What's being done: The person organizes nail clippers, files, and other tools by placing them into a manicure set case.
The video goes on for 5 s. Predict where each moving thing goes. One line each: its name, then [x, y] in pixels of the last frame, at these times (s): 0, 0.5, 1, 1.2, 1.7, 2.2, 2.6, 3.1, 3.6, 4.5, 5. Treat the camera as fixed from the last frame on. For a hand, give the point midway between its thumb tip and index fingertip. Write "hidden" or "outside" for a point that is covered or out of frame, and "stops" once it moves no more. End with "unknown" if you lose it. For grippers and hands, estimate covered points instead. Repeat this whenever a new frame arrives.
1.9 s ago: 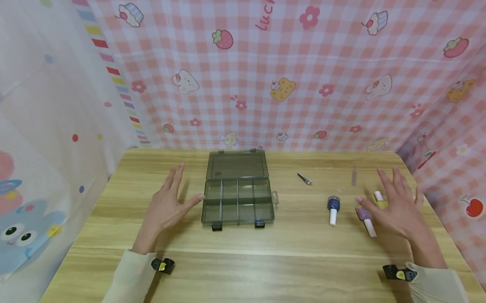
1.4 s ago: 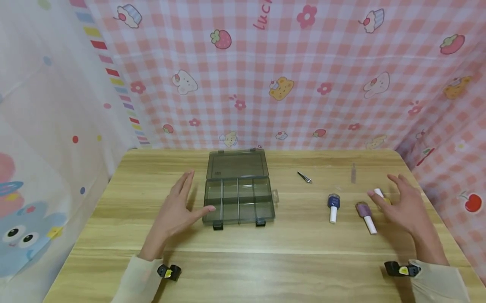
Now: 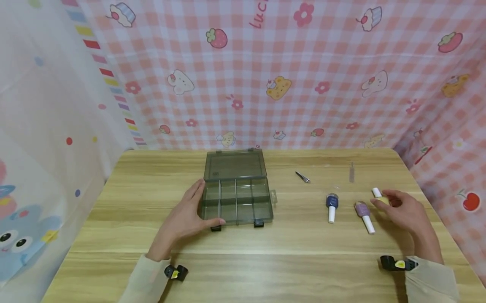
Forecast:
yellow nail polish bottle: [379, 197] [379, 198] [379, 197] [378, 197] [371, 190] [355, 185] [333, 187] [305, 181] [285, 184] [258, 202] [258, 212]
right hand: [370, 194] [374, 199] [374, 199] [373, 199] [366, 192] [351, 188] [328, 189] [303, 185] [283, 187] [258, 202] [261, 201]

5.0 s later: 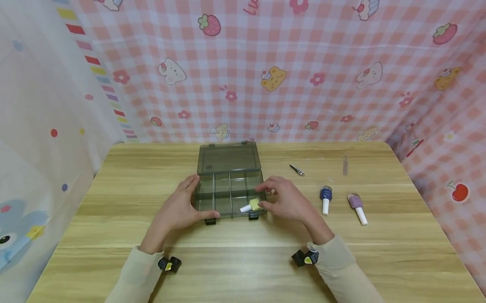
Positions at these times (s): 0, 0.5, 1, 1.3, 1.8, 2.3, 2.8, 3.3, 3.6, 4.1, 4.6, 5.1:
purple nail polish bottle: [358, 208] [358, 208] [358, 208] [358, 208] [358, 208] [358, 208] [358, 208] [358, 208] [358, 207] [358, 206] [351, 197] [337, 188]
right hand: [256, 195] [260, 188] [277, 173] [290, 164] [313, 162] [335, 172] [347, 186] [347, 198] [348, 198] [347, 196] [342, 190] [329, 183]

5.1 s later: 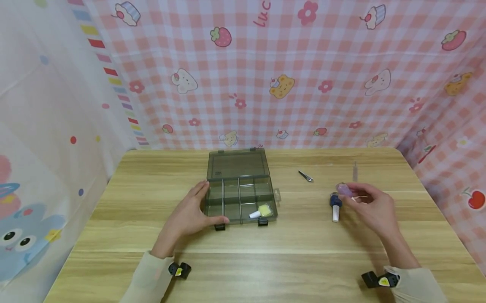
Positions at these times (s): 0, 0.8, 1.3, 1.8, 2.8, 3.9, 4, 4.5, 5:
purple nail polish bottle: [348, 194] [319, 189] [298, 189] [277, 192] [262, 200] [257, 207] stops
right hand: [339, 189] [309, 185] [289, 186] [269, 189] [254, 198] [267, 181] [269, 179] [288, 170] [310, 173]

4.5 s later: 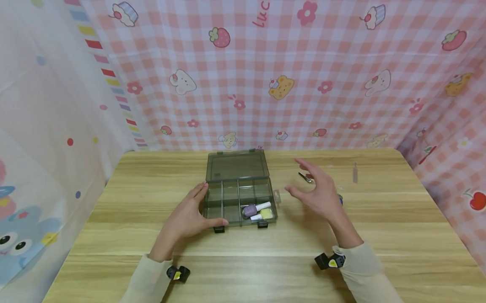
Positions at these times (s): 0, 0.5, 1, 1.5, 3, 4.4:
dark blue nail polish bottle: [340, 202] [340, 202] [340, 202] [339, 206] [330, 198] [292, 191]
right hand: [288, 172] [310, 175] [325, 188] [330, 196] [321, 195] [284, 188]

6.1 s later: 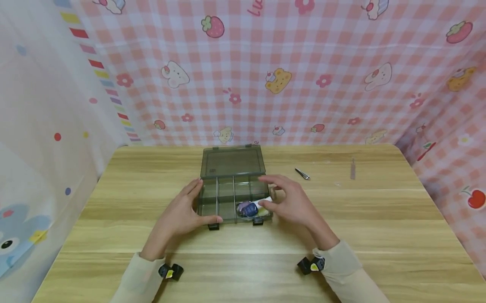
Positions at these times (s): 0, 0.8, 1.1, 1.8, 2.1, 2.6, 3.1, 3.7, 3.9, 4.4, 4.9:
metal nail clipper: [302, 173] [302, 173] [302, 173] [303, 174] [303, 174] [302, 173] [295, 169] [276, 172] [269, 177] [251, 187] [245, 189]
right hand: [257, 189] [286, 169] [294, 167] [301, 171] [302, 175] [302, 175] [296, 171] [278, 174] [271, 179] [255, 189] [249, 191]

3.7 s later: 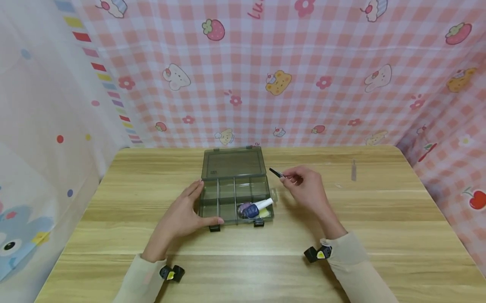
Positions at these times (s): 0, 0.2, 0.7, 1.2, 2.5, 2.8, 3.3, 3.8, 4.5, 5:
metal nail clipper: [277, 173] [269, 179] [252, 188] [246, 190] [224, 212] stops
right hand: [279, 176] [271, 180] [256, 191] [250, 192] [232, 201] [241, 192] [262, 182] [292, 168] [329, 160] [344, 162]

